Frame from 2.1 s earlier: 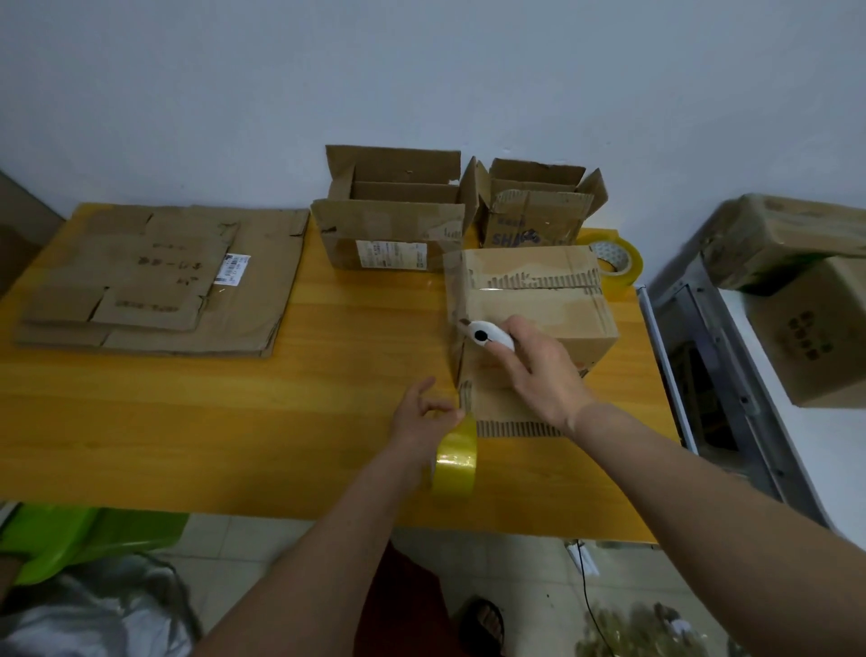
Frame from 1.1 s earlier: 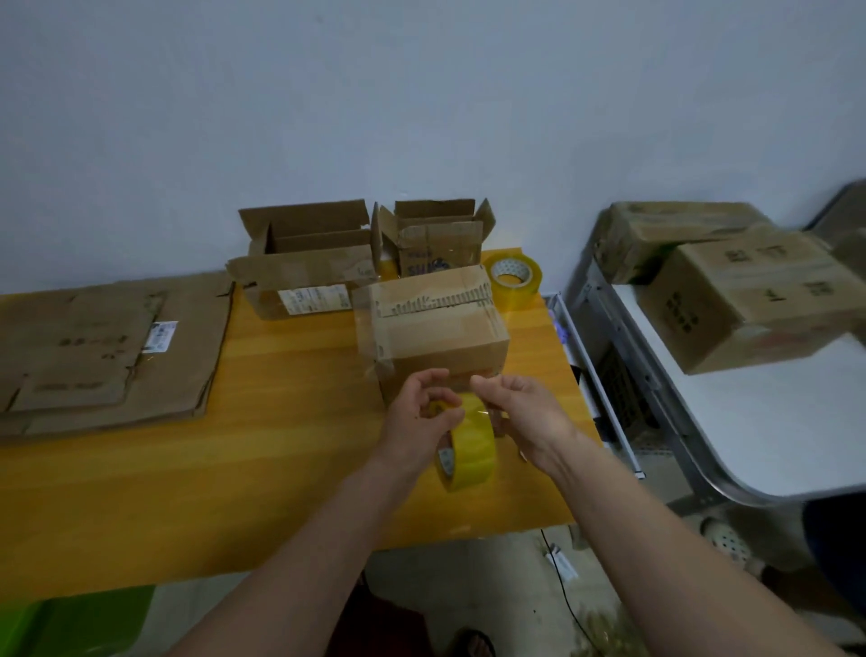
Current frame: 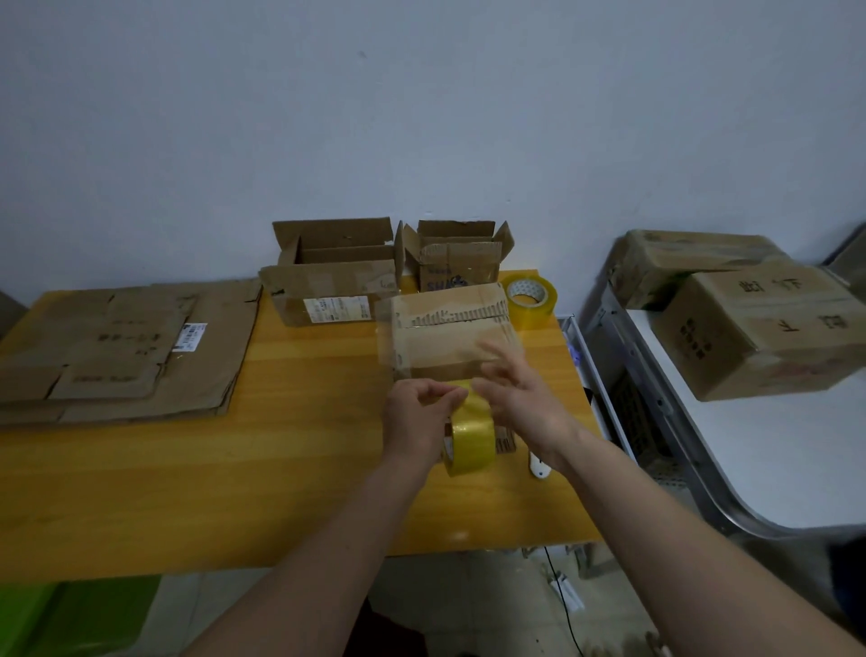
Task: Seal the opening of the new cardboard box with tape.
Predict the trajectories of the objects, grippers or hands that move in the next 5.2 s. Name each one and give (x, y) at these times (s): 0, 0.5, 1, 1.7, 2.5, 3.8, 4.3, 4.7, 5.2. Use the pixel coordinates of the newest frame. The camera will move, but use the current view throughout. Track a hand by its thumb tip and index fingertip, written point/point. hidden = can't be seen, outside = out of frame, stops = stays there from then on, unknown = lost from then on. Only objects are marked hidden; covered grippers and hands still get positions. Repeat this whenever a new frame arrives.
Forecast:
small cardboard box with red print: (453, 345) (453, 345) (454, 358) (392, 396) (366, 355) (368, 388) (372, 388) stops
yellow packing tape roll: (470, 428) (514, 442) (579, 448) stops
left hand: (461, 386)/(455, 388) (491, 390)/(490, 405) (428, 399)/(429, 345) (378, 397)/(370, 364) (335, 336)/(357, 329) (309, 368)/(338, 365) (314, 364)/(341, 363) (337, 364)/(346, 364) (361, 387)/(344, 363)
right hand: (468, 381)/(469, 347) (504, 419)/(517, 381) (559, 452)/(555, 416) (444, 351)/(419, 363) (384, 339)/(377, 337) (338, 411)/(340, 343) (330, 405)/(339, 346) (387, 369)/(394, 352) (374, 395)/(394, 355)

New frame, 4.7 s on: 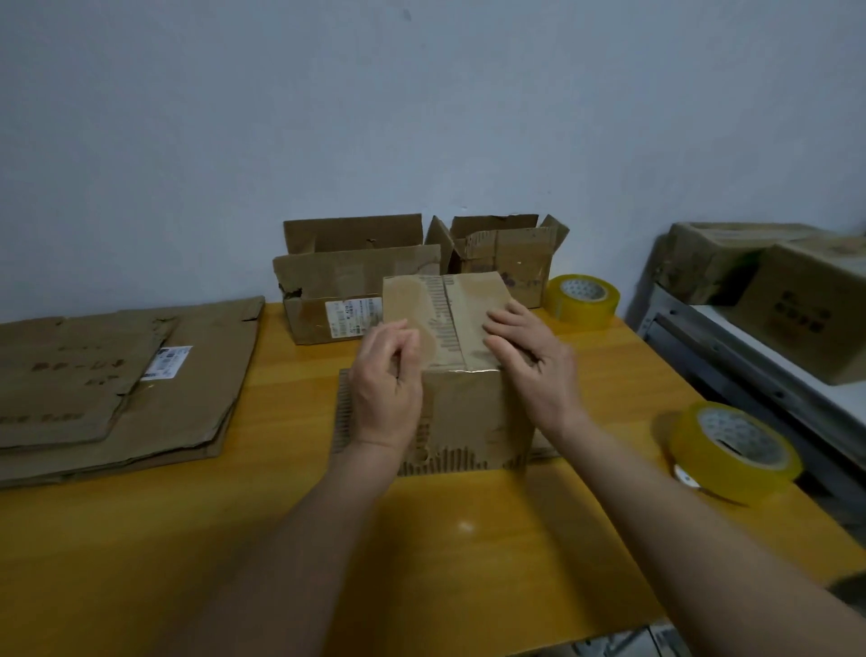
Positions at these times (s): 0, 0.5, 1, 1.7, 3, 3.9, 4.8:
small cardboard box with red print: (453, 371) (457, 366) (401, 409) (401, 438) (445, 388) stops
yellow packing tape roll: (735, 452) (735, 452) (735, 452) (735, 452) (735, 452) (542, 307) (499, 293)
left hand: (415, 330)/(417, 341) (451, 363)/(411, 344) (458, 376)/(400, 333) (525, 475)/(471, 362) (550, 444)/(531, 343) (546, 360)/(524, 302) (413, 325)/(421, 326)
right hand: (484, 337)/(483, 320) (470, 374)/(482, 327) (451, 367)/(461, 344) (473, 337)/(486, 318) (656, 428)/(679, 397) (548, 357)/(541, 324) (493, 305)/(523, 268)

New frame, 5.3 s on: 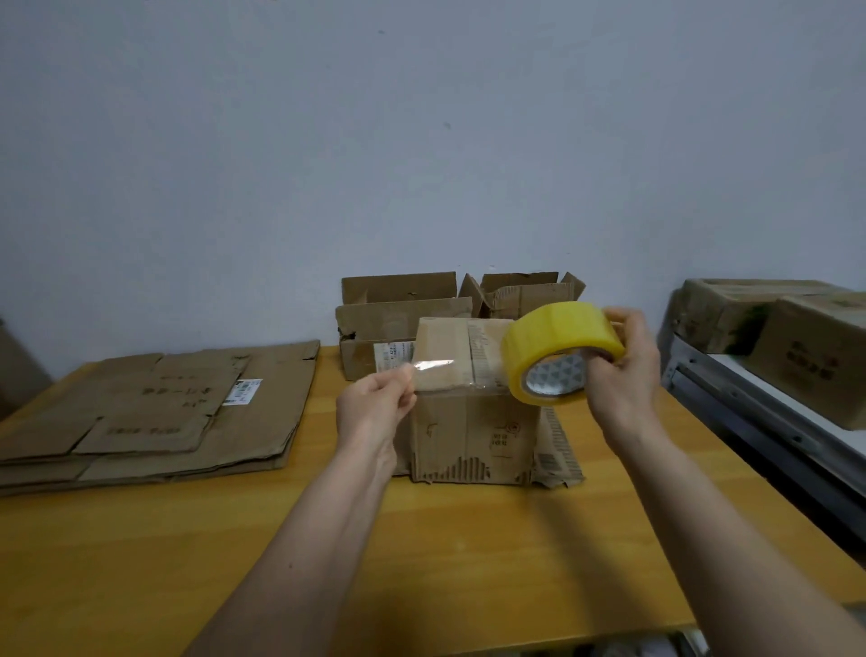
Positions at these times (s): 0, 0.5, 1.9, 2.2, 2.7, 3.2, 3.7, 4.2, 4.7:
small cardboard box with red print: (471, 401) (471, 401) (509, 387) (544, 398) (554, 403) (554, 397) stops
yellow packing tape roll: (562, 354) (602, 391) (528, 488) (507, 470) (509, 466) (510, 470) (514, 467) (531, 479) (520, 485)
small white box cutter: hidden hidden hidden hidden hidden (613, 391) (534, 373) (528, 377) (527, 378)
left hand: (409, 372)/(413, 379) (386, 366)/(391, 383) (521, 392)/(492, 381) (523, 404)/(513, 365) (522, 395)/(511, 361) (517, 404)/(507, 355) (520, 456)/(500, 422) (509, 464)/(495, 451) (502, 457)/(496, 411)
right hand: (591, 350)/(593, 316) (636, 381)/(617, 333) (551, 450)/(523, 436) (568, 434)/(549, 440) (658, 487)/(652, 481) (602, 396)/(598, 388) (523, 374)/(528, 386) (519, 379)/(521, 383) (516, 377)/(518, 382)

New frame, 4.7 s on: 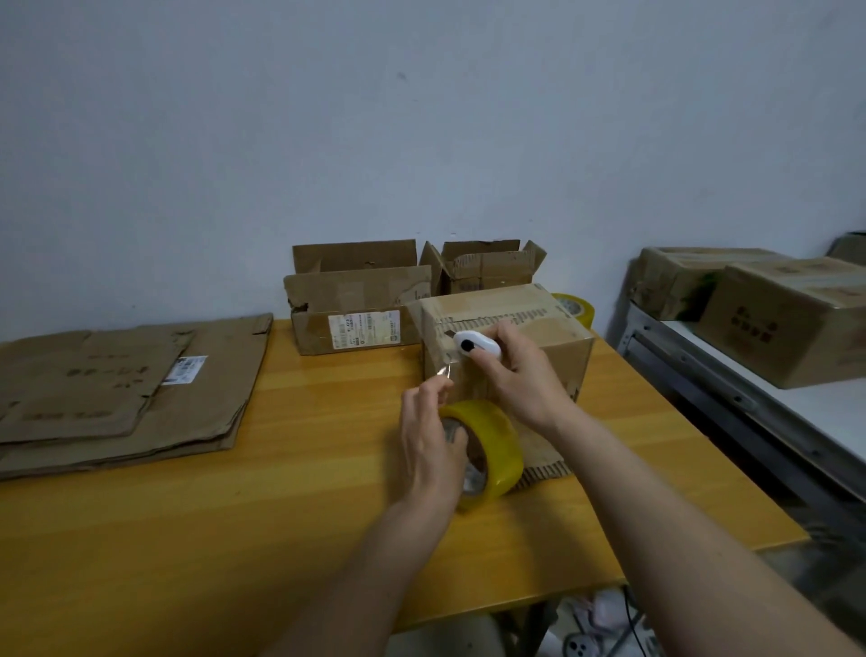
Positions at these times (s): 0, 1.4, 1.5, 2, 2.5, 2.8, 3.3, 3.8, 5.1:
yellow packing tape roll: (476, 454) (470, 462) (472, 461) (451, 478) (500, 484) (501, 485) (496, 489) (498, 483) (491, 483)
small white box cutter: (478, 345) (510, 381) (508, 368) (475, 357) (631, 466) (632, 469) stops
left hand: (457, 427)/(450, 382) (450, 432)/(455, 412) (451, 433)/(457, 410) (433, 446)/(439, 426) (491, 455)/(499, 425) (492, 454)/(505, 426) (472, 462)/(486, 407) (484, 429)/(482, 408) (497, 424)/(501, 428)
right hand: (470, 345)/(473, 350) (520, 383)/(512, 366) (507, 376)/(508, 365) (472, 360)/(466, 350) (626, 457)/(657, 465) (565, 422)/(576, 411) (493, 416)/(497, 431) (489, 409)/(492, 428) (488, 458)/(517, 403)

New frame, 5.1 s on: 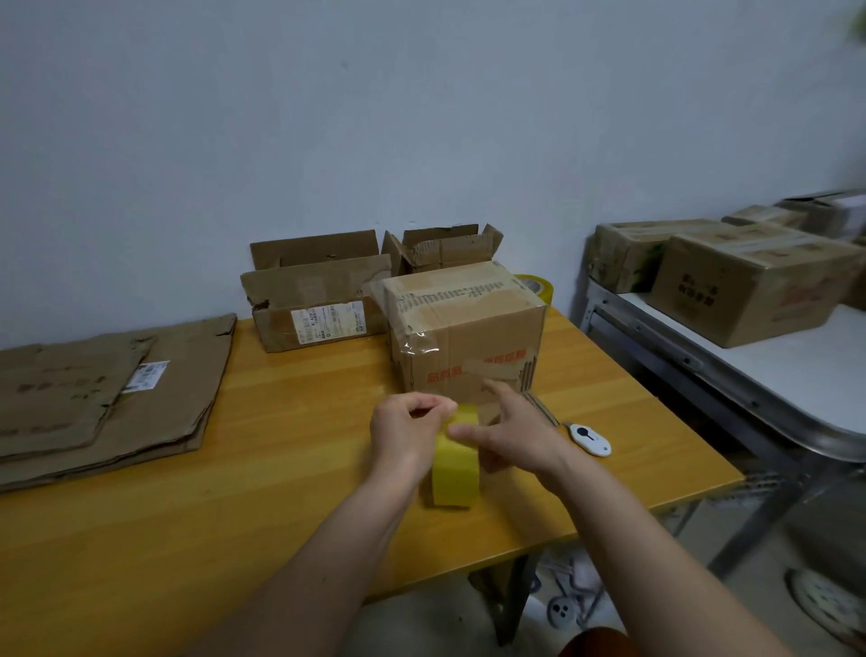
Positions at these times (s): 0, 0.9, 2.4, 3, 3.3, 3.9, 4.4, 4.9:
small cardboard box with red print: (465, 341) (463, 346) (361, 369) (360, 366) (359, 366) (364, 365) (355, 362) (357, 360)
yellow packing tape roll: (456, 458) (612, 401) stops
left hand: (453, 399)/(455, 402) (441, 325)/(434, 304) (319, 345)/(340, 343) (272, 366)/(313, 345) (271, 376)/(311, 345) (278, 377)/(310, 344) (339, 338)/(334, 346) (349, 371)/(319, 345)
right hand: (445, 431)/(474, 379) (524, 362)/(540, 333) (377, 365)/(374, 331) (307, 376)/(335, 332) (306, 377)/(325, 333) (303, 406)/(323, 341) (398, 304)/(385, 312) (378, 354)/(376, 319)

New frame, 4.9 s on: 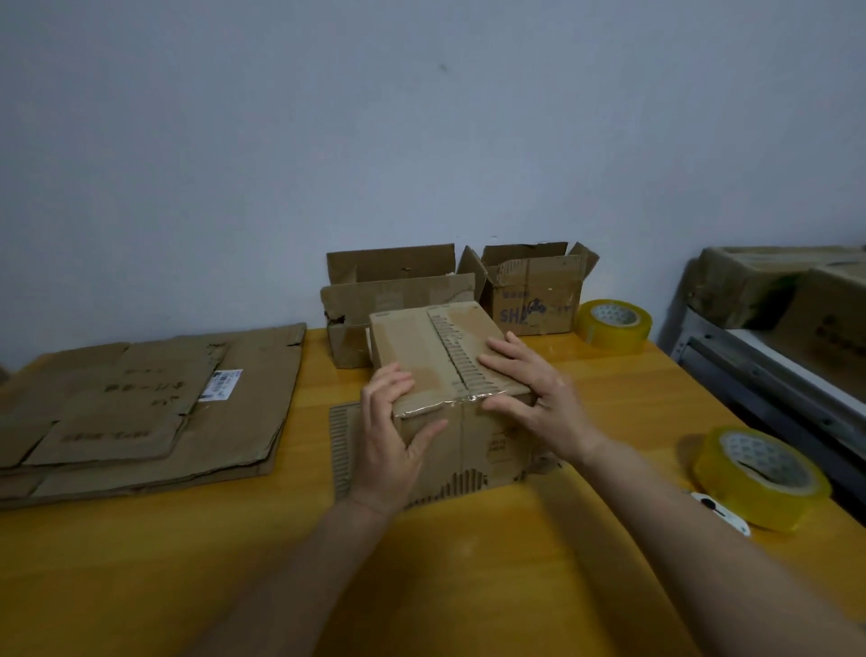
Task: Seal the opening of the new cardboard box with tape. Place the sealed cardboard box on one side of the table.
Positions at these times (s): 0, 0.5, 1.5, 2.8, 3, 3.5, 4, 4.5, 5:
small cardboard box with red print: (449, 400) (455, 419) (480, 416) (251, 433) (153, 365) (185, 306) stops
small flattened cardboard box: (106, 402) (106, 402) (106, 402) (106, 402) (106, 402) (106, 402) (106, 402) (100, 399) outside
left hand: (447, 417)/(410, 381) (440, 370)/(377, 342) (391, 334)/(367, 305) (178, 430)/(203, 409) (119, 384)/(99, 346) (163, 349)/(132, 303) (61, 462)/(44, 462) (81, 437)/(74, 428) outside
right hand: (481, 400)/(476, 355) (548, 392)/(534, 388) (527, 373)/(544, 383) (374, 434)/(379, 379) (285, 385)/(293, 320) (254, 340)/(262, 280) (186, 405)/(184, 372) (220, 392)/(190, 356) (71, 355)/(85, 333)

